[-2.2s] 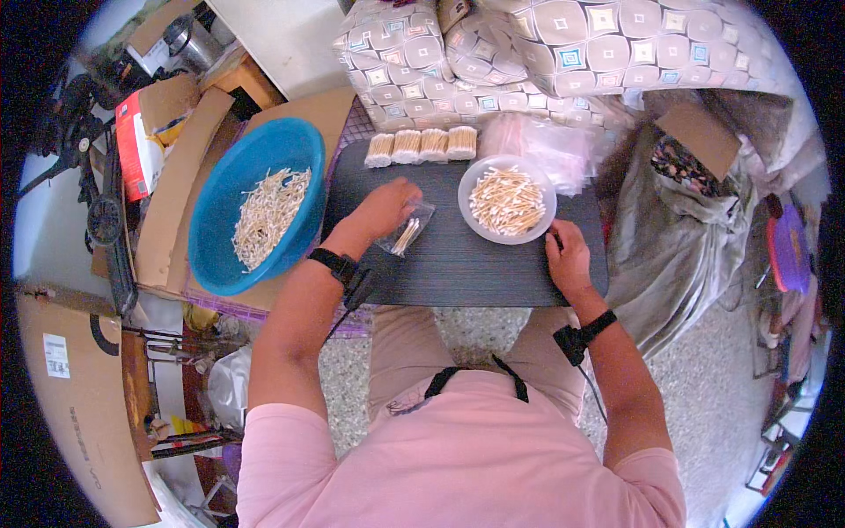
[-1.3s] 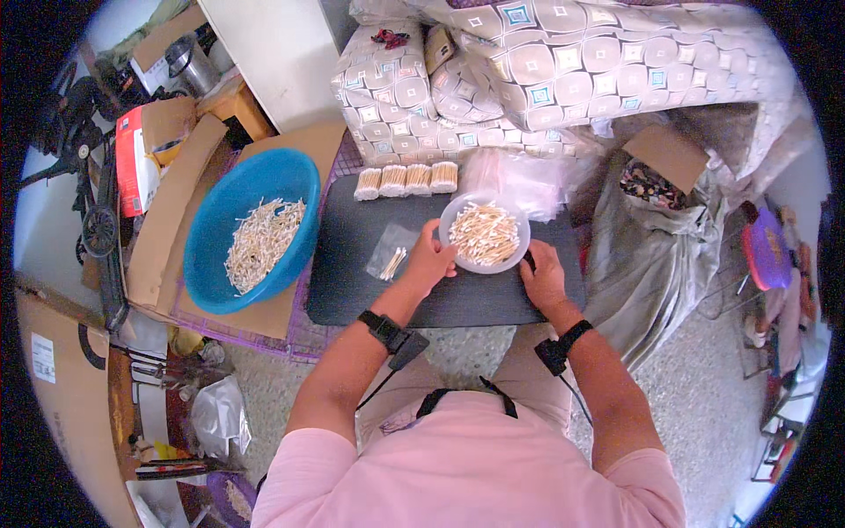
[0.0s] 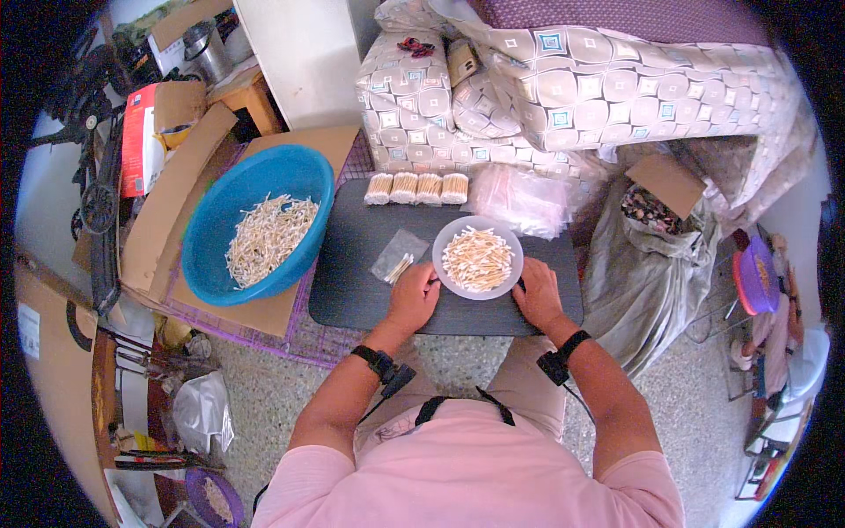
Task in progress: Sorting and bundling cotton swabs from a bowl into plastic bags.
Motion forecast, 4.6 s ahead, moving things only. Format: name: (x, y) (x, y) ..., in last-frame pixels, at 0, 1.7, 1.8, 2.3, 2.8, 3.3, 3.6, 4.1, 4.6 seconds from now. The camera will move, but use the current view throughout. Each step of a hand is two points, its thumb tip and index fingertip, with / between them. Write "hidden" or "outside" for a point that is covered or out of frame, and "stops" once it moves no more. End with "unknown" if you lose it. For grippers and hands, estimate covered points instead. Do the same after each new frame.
wooden cotton swab: hidden hidden hidden hidden hidden hidden hidden (497, 284) (463, 289)
right hand: (515, 287)/(518, 260) (536, 270)/(534, 257) (539, 267)/(538, 255) (486, 271)/(486, 260) (486, 263)/(486, 256) (476, 260)/(480, 256) (486, 261)/(493, 258) (498, 281)/(502, 275) (475, 290)/(479, 283)

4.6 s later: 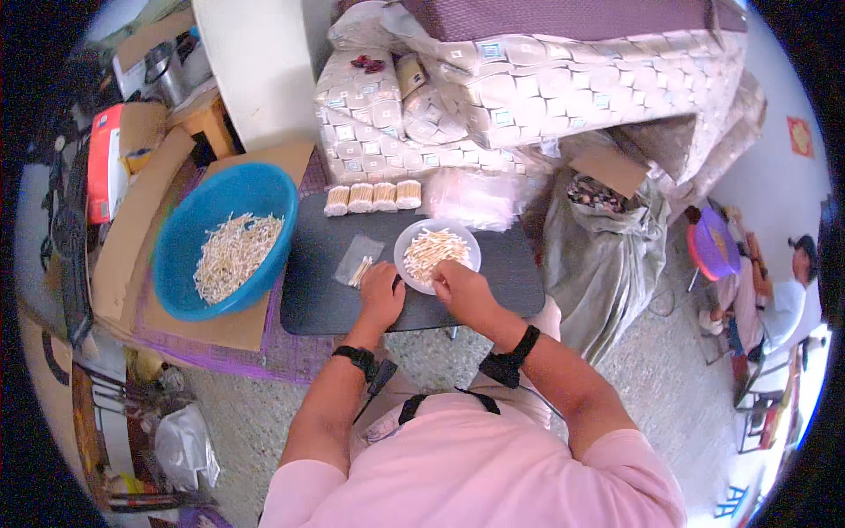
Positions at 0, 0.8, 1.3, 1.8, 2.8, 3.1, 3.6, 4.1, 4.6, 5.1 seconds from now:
wooden cotton swab: (426, 284) (413, 289) (454, 273) (455, 277) (445, 295) (442, 297) (440, 303) (370, 276) (390, 293) (391, 293)
left hand: (402, 284)/(397, 269) (394, 285)/(392, 267) (397, 282)/(396, 271) (383, 275)/(387, 270) (432, 301)/(434, 301) (433, 283)/(445, 285) (436, 287)/(448, 295) (384, 277)/(388, 277) (392, 292)/(390, 289) (392, 293)/(391, 288)
right hand: (438, 283)/(440, 276) (431, 295)/(434, 288) (459, 271)/(455, 272) (457, 279)/(456, 278) (445, 301)/(448, 302) (440, 309)/(443, 312) (437, 317)/(433, 303) (457, 296)/(458, 290) (462, 257)/(459, 244) (438, 241)/(443, 237)

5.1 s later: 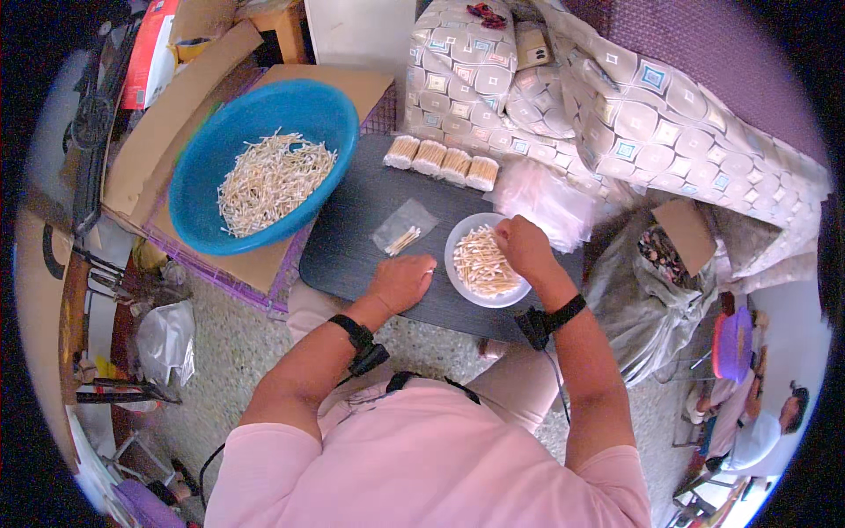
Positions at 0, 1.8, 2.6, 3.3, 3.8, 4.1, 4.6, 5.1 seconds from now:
wooden cotton swab: (428, 272) (471, 256) (459, 241) (465, 254) (473, 257) (472, 265) (416, 233) hidden
wooden cotton swab: hidden (487, 267) (492, 251) (488, 253) (486, 263) (478, 268) (418, 235) hidden
left hand: (429, 272)/(430, 267) (488, 256)/(496, 257) (483, 243)/(488, 240) (473, 257)/(480, 269) (482, 266)/(488, 269) (479, 270)/(489, 271) (416, 224)/(421, 225) (417, 262)/(416, 257)
right hand: (497, 237)/(503, 235) (484, 276)/(485, 271) (501, 260)/(505, 258) (504, 260)/(504, 257) (491, 270)/(493, 262) (492, 275)/(492, 267) (506, 273)/(505, 263) (625, 229)/(626, 220)

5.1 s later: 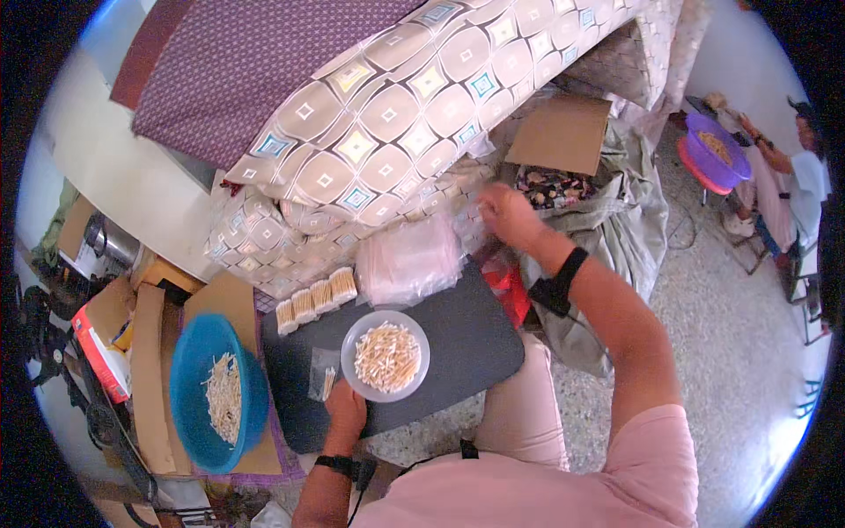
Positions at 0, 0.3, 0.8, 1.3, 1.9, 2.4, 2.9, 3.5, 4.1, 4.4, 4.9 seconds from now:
crumpled white tissue: (481, 148) hidden hidden hidden (490, 205) (394, 338) outside hidden hidden hidden hidden
left hand: (359, 385)/(357, 380) (364, 396)/(358, 388) (369, 398)/(360, 392) (367, 404)/(363, 398) (363, 389)/(359, 385) (363, 381)/(362, 377) stops
right hand: (486, 210)/(480, 201) (472, 154)/(465, 139) (466, 139)/(460, 122) (454, 134)/(448, 118) (497, 201)/(480, 192) (408, 324)/(395, 307) outside outside outside unknown

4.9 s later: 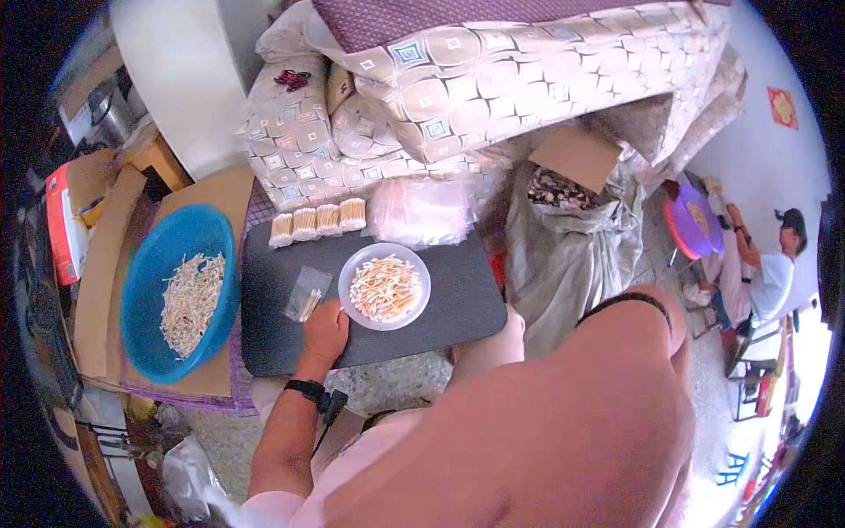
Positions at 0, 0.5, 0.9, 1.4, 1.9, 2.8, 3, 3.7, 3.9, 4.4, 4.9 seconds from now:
crumpled white tissue: (235, 515) (198, 499) (174, 485) hidden hidden (307, 480) (200, 470) hidden hidden hidden hidden
left hand: (342, 312)/(341, 307) (340, 312)/(338, 312) (341, 311)/(339, 309) (341, 313)/(339, 308) (342, 312)/(340, 310) (340, 314)/(338, 310) (340, 313)/(337, 310) (333, 312)/(331, 310) (340, 310)/(337, 309) (337, 317)/(336, 312) (333, 332)/(330, 328)

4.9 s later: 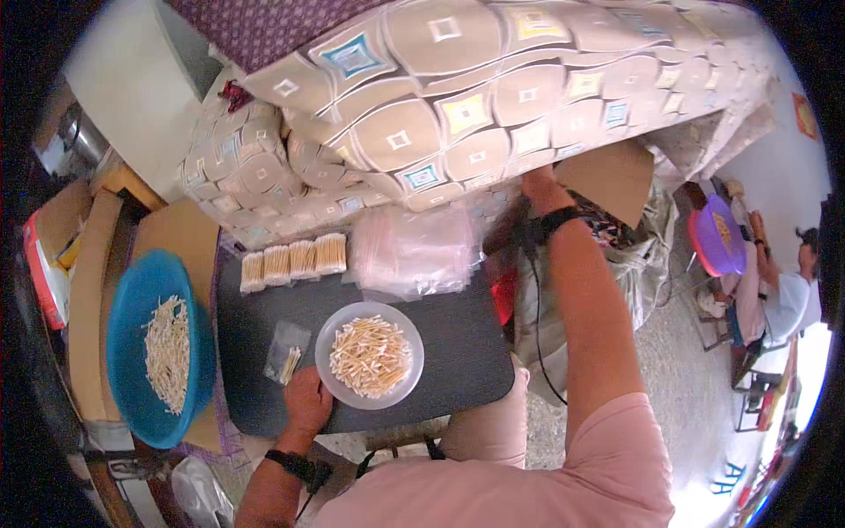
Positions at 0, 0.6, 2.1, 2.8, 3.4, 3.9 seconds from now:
wooden cotton swab: hidden hidden (314, 366) (337, 402) (366, 413) (343, 411)
wooden cotton swab: hidden hidden (416, 351) (378, 402) (383, 410) (362, 413)
left hand: (326, 381)/(322, 375) (338, 363)/(336, 358) (325, 363)/(332, 357) (349, 404)/(366, 394) (382, 417)/(387, 411) (357, 413)/(372, 401)
right hand: (538, 142)/(526, 130) (489, 260)/(481, 249) (413, 352)/(418, 346) (386, 407)/(390, 406) (382, 416)/(383, 410) (371, 434)/(378, 429)

